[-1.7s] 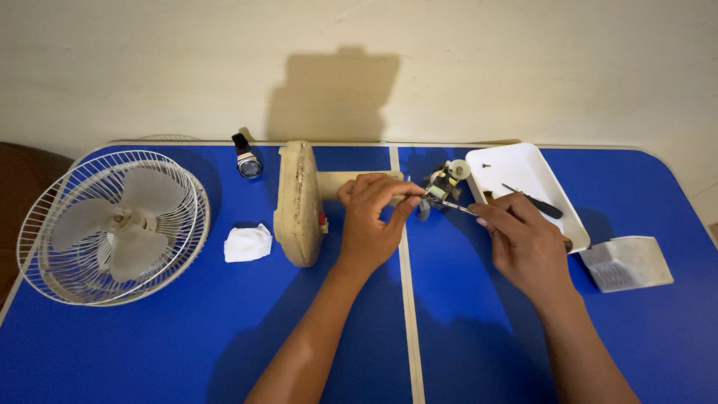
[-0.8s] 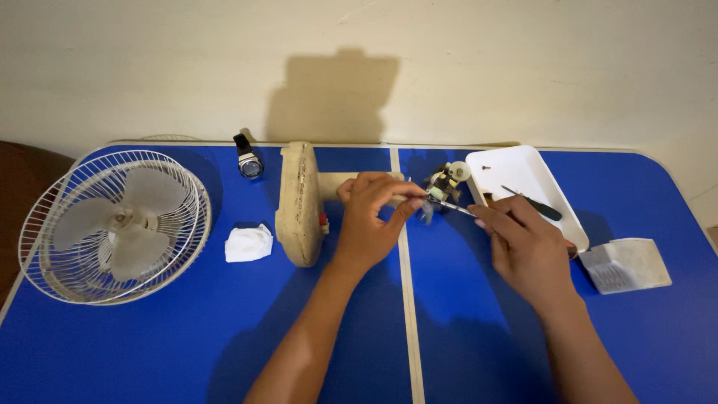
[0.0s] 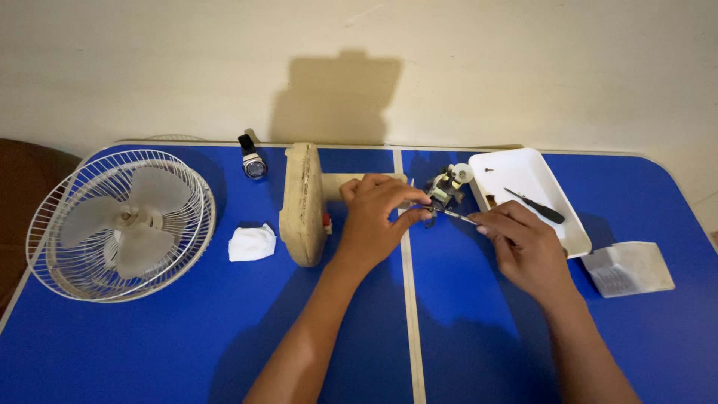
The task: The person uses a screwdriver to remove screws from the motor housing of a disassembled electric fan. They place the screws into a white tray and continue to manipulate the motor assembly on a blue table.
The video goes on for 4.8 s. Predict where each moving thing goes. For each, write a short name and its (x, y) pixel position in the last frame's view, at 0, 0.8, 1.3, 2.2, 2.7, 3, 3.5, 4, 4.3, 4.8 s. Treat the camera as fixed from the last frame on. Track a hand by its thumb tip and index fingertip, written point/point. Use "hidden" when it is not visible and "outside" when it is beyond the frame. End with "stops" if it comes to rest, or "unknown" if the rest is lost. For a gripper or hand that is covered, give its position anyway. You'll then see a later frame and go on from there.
screwdriver with red and black handle: (501, 230) (498, 225) (496, 224) (498, 222) (496, 221) (496, 219) (497, 218) (500, 212) (498, 212) (495, 208)
left hand: (432, 218)/(426, 201) (415, 216)/(416, 185) (415, 214)/(415, 186) (416, 211)/(415, 187) (414, 202)/(416, 192) (413, 203)/(415, 192) (413, 199)/(413, 194) stops
right hand: (487, 228)/(474, 219) (481, 219)/(470, 210) (479, 218)/(467, 209) (485, 220)/(468, 209) (484, 220)/(468, 210) (479, 218)/(465, 208) (470, 216)/(467, 207) (479, 212)/(467, 199) (468, 211)/(460, 195) (467, 211)/(458, 199)

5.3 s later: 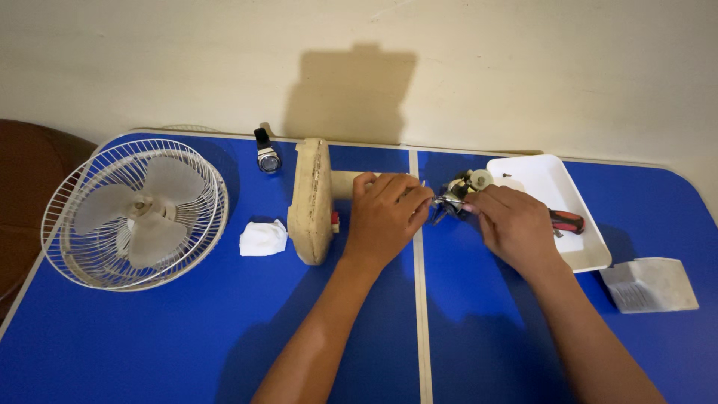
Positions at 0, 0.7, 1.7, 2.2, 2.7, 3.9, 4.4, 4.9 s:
screwdriver with red and black handle: (510, 213) (510, 209) (522, 243) (521, 252) (518, 254) (489, 272) (506, 273) (509, 276)
flat gray metal link arm: (439, 214) (438, 213) (436, 234) (439, 234) hidden hidden hidden (432, 233)
left hand: (428, 203)/(426, 197) (427, 206)/(427, 199) (422, 251)/(426, 244) (426, 253)/(426, 245) (431, 232)/(432, 225) (424, 242)/(428, 234) (442, 248)/(449, 237) (528, 244)/(533, 238)
right hand: (477, 211)/(471, 204) (474, 209)/(466, 201) (481, 233)/(479, 224) (470, 241)/(472, 235) (473, 237)/(468, 227) (456, 254)/(456, 238) (474, 248)/(475, 234) (556, 232)/(552, 220)

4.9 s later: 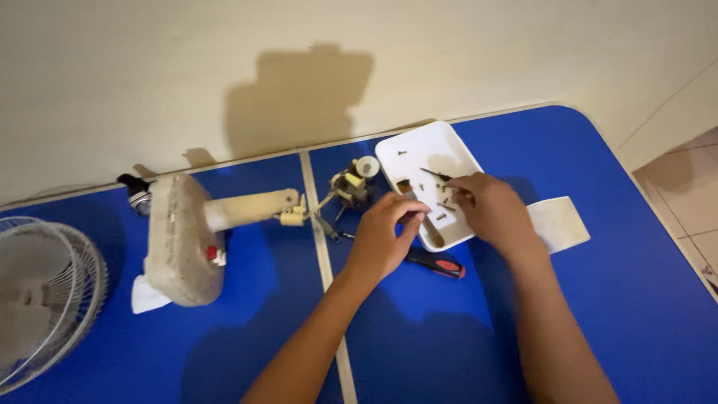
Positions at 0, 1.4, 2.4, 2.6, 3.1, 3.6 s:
small metal screw: hidden (449, 215) (458, 201) (448, 198) (443, 203) (441, 202)
left hand: (422, 217)/(427, 210) (426, 211)/(429, 202) (423, 192)/(419, 177) (425, 193)/(427, 185) stops
right hand: (456, 196)/(451, 184) (462, 213)/(454, 210) (463, 186)/(461, 176) (457, 192)/(455, 184) (465, 190)/(450, 192) (465, 190)/(447, 190)

